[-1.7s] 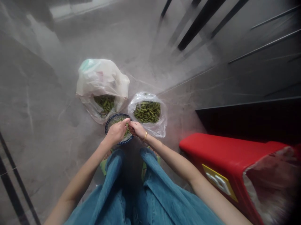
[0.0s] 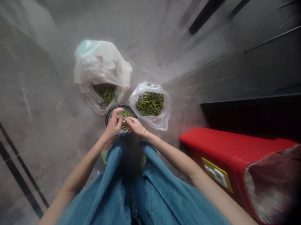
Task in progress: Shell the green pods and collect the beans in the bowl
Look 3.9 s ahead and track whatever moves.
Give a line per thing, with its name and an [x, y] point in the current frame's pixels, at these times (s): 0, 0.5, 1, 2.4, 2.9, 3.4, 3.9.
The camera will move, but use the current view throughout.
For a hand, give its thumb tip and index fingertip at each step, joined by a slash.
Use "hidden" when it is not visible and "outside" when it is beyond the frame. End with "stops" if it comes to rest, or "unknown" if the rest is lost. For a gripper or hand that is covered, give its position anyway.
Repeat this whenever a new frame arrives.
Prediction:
green bean pod: [125, 119] [126, 120] [125, 119] [126, 119] [128, 118] [107, 97] hidden
left hand: [123, 117]/[123, 111] [125, 119]/[125, 113] [122, 120]/[123, 111] [124, 119]/[125, 111] [125, 120]/[128, 112] [109, 102]/[107, 91] [133, 121]/[134, 112]
right hand: [124, 117]/[127, 123] [126, 117]/[129, 123] [125, 119]/[129, 122] [128, 121]/[132, 125] [129, 121]/[133, 125] [135, 110]/[130, 114] [137, 105]/[129, 105]

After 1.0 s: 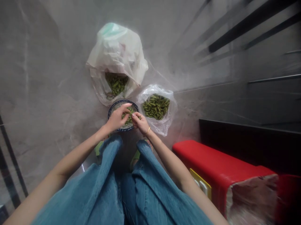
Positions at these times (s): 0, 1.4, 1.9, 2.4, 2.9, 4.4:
green bean pod: [131, 114] [131, 114] [133, 114] [118, 87] hidden hidden
green bean pod: hidden hidden hidden [141, 116] [140, 113] [135, 114]
left hand: [127, 115]/[131, 105] [129, 114]/[132, 106] [129, 115]/[134, 108] [119, 93]/[120, 81] [140, 118]/[144, 110] [135, 112]/[136, 109]
right hand: [132, 114]/[134, 118] [132, 116]/[135, 121] [133, 117]/[135, 122] [142, 107]/[137, 110] [146, 103]/[140, 101] [135, 111]/[135, 119]

